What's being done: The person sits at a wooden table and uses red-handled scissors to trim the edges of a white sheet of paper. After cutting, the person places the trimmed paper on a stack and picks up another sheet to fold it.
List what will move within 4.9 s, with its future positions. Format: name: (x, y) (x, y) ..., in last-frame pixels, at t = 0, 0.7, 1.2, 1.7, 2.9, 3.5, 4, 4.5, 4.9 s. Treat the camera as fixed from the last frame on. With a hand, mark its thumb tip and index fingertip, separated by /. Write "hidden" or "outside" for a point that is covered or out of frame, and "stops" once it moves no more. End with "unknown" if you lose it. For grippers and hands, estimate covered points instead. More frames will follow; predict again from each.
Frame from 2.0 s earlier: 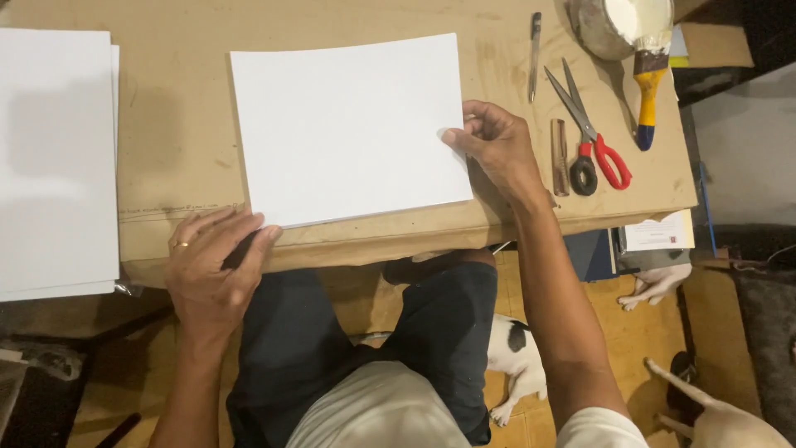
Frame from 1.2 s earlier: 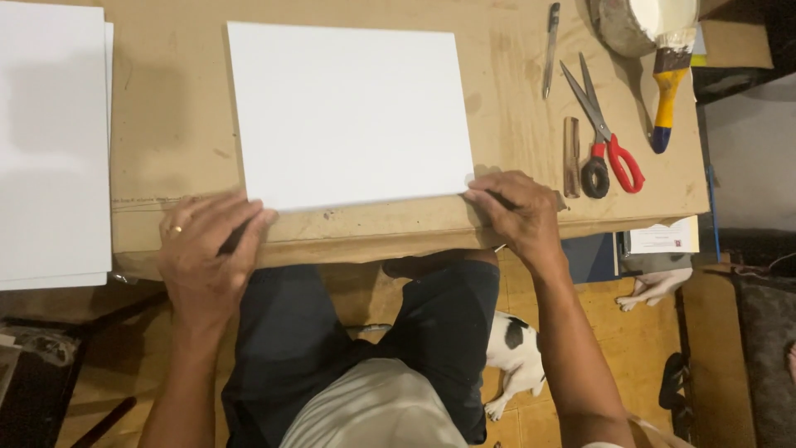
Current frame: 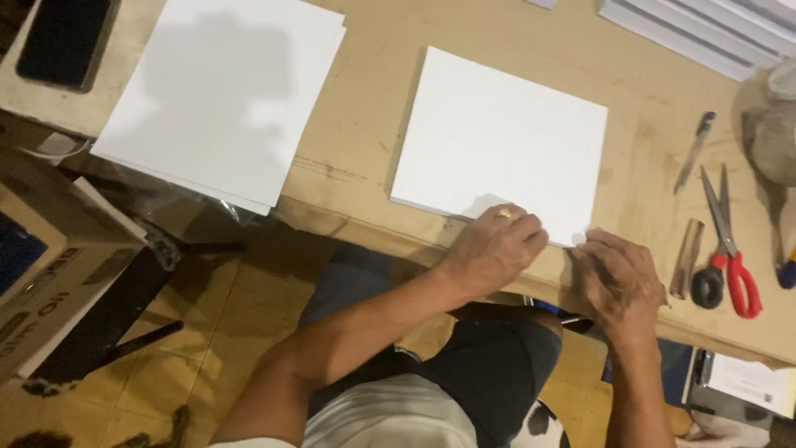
flat brown folding stick: (687, 258) (687, 258) (687, 258) (661, 231) (562, 238) hidden hidden hidden hidden
left hand: (532, 240)/(535, 240) (406, 214)/(418, 207) (417, 205)/(418, 200) (415, 188)/(429, 161) (400, 205)/(425, 135) (381, 238)/(430, 139) (400, 212)/(423, 132) (402, 215)/(409, 196) (402, 214)/(403, 204)
right hand: (575, 254)/(582, 248) (471, 253)/(463, 246) (584, 255)/(579, 251) (661, 248)/(696, 224) (545, 258)/(561, 222) (394, 241)/(399, 198) (456, 248)/(464, 197) (430, 254)/(444, 201) (614, 272)/(630, 247)

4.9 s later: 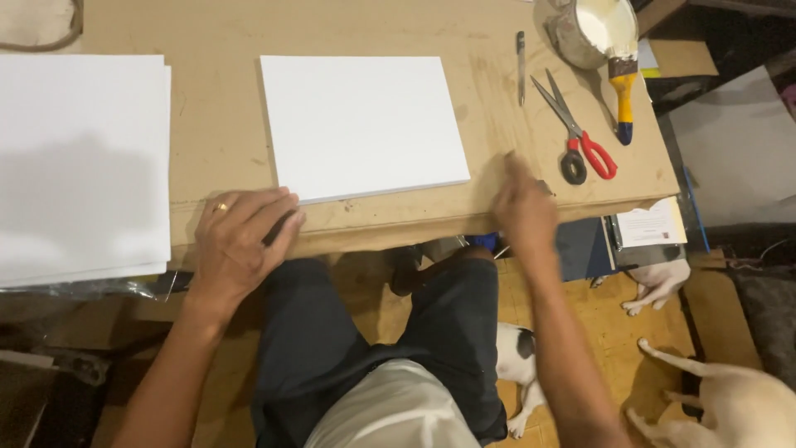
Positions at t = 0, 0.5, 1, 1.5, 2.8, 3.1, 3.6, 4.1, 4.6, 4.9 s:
white paper stack marked with an 8: (364, 124) (369, 123) (368, 126) (361, 133) (413, 134) (382, 171) (383, 171) (434, 220) (443, 217) (447, 218)
red-handled scissors: (577, 136) (577, 136) (577, 136) (577, 136) (578, 222) (520, 304) (491, 330) (491, 363) (512, 358) (518, 351)
left hand: (299, 213)/(296, 203) (297, 206)/(298, 198) (299, 204)/(299, 198) (311, 161)/(269, 133) (327, 99)/(339, 114) (272, 231)/(263, 231) (389, 259)/(388, 253) (483, 292)/(469, 268) (485, 288)/(465, 266) (490, 291)/(474, 270)
right hand: (503, 189)/(507, 163) (319, 222)/(313, 212) (452, 189)/(443, 189) (463, 185)/(465, 174) (557, 245)/(560, 249) (498, 320)/(499, 322) (465, 346)/(467, 343) (480, 388)/(471, 396) (517, 385)/(495, 404) (526, 384)/(499, 401)

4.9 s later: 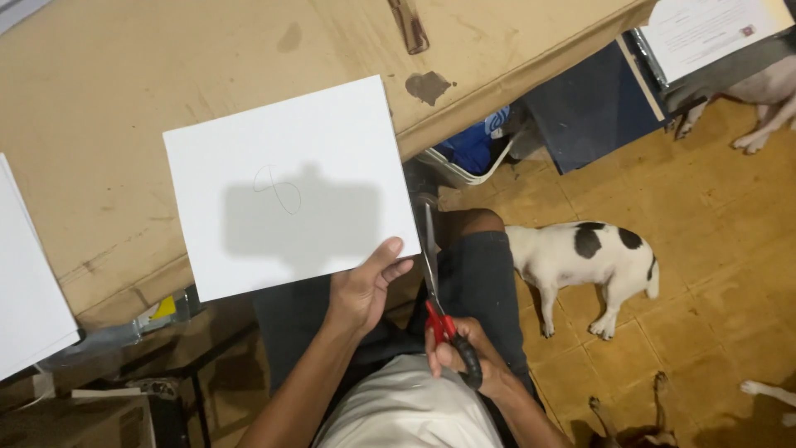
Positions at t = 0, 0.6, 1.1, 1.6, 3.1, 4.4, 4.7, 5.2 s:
white paper stack marked with an 8: (291, 189) (288, 190) (290, 193) (292, 194) (299, 238) (303, 261) stops
red-handled scissors: (435, 309) (430, 300) (429, 300) (431, 304) (426, 313) (426, 294) (424, 292) (430, 295)
left hand: (399, 244)/(384, 222) (398, 246)/(386, 228) (399, 244)/(386, 225) (388, 251)/(386, 239) (353, 286)/(358, 274) (349, 312)/(349, 291) (352, 316)/(332, 280) (349, 322)/(354, 309)
right hand: (437, 351)/(433, 367) (422, 339)/(431, 354) (412, 338)/(436, 349) (413, 338)/(443, 351) (400, 333)/(432, 344) (403, 319)/(407, 324) (401, 313)/(412, 330) (410, 325)/(413, 333)

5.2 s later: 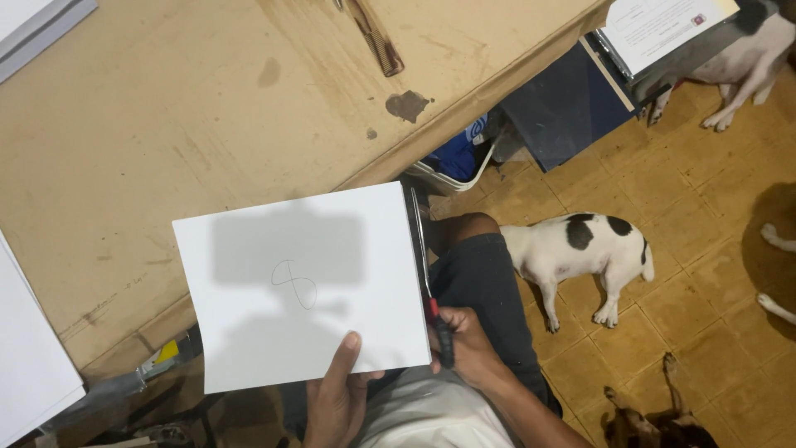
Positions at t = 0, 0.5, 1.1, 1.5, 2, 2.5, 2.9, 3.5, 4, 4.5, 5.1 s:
white paper stack marked with an 8: (302, 287) (232, 222) (238, 214) (247, 211) (256, 213) stops
red-handled scissors: (432, 302) (452, 301) (439, 319) (424, 322) (407, 331) stops
left hand: (355, 339)/(358, 325) (110, 309)/(187, 253) (306, 275)/(301, 251) (337, 274)/(331, 273) (349, 272)/(340, 263) (351, 272)/(345, 271) (350, 274)/(339, 269) (351, 274)/(336, 263) (352, 272)/(339, 262) (353, 273)/(345, 269) (355, 273)/(345, 267)
right hand: (416, 335)/(420, 342) (435, 326)/(447, 357) (419, 347)/(444, 362) (415, 360)/(427, 361) (407, 368)/(409, 378) (398, 362)/(410, 371) (396, 362)/(417, 381) (398, 360)/(418, 379) (390, 356)/(423, 370) (397, 361)/(418, 376) (391, 360)/(425, 372)

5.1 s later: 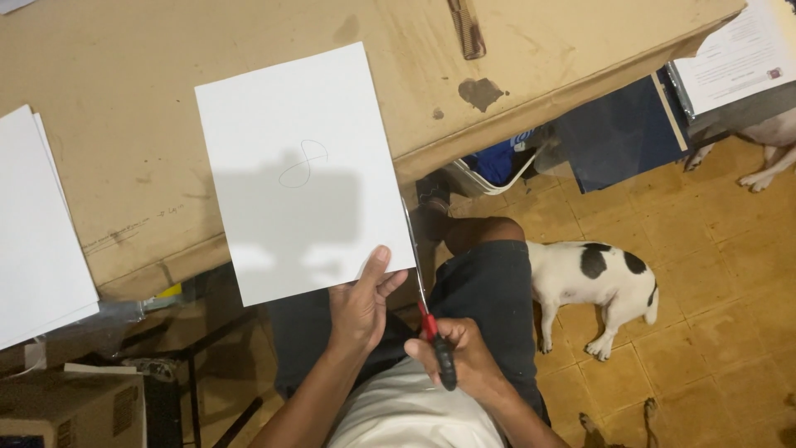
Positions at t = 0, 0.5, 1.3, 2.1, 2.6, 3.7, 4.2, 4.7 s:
white paper stack marked with an 8: (305, 174) (304, 175) (306, 176) (321, 223) (323, 229) (322, 230) (322, 233) (324, 247)
left hand: (385, 252)/(376, 244) (384, 250)/(373, 238) (353, 259)/(358, 262) (364, 303)/(341, 278) (367, 306)/(347, 281) (367, 309)/(349, 285) (367, 312)/(348, 285) (363, 324)/(334, 294)
right hand: (404, 345)/(436, 364) (403, 342)/(434, 360) (419, 345)/(432, 360) (407, 344)/(438, 360) (407, 337)/(400, 335) (410, 351)/(439, 361) (405, 345)/(419, 362) (415, 353)/(420, 350)

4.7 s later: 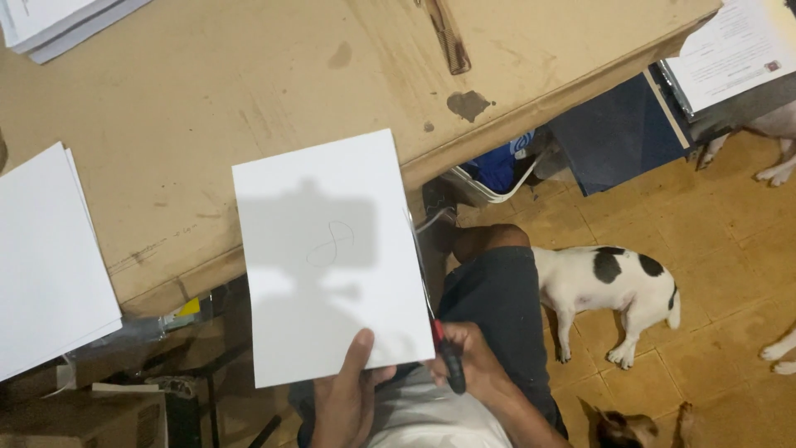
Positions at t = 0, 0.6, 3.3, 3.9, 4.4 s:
white paper stack marked with an 8: (328, 258) (330, 274) (316, 299) (295, 191) (254, 194)
red-handled scissors: (437, 327) (430, 315) (442, 303) (477, 293) (476, 299)
left hand: (367, 330)/(340, 303) (368, 347)/(341, 323) (311, 374)/(305, 353) (252, 287)/(268, 266) (186, 276)/(203, 283)
right hand: (422, 360)/(427, 357) (408, 339)/(413, 348) (421, 322)/(430, 335) (457, 314)/(464, 342) (455, 318)/(465, 347)

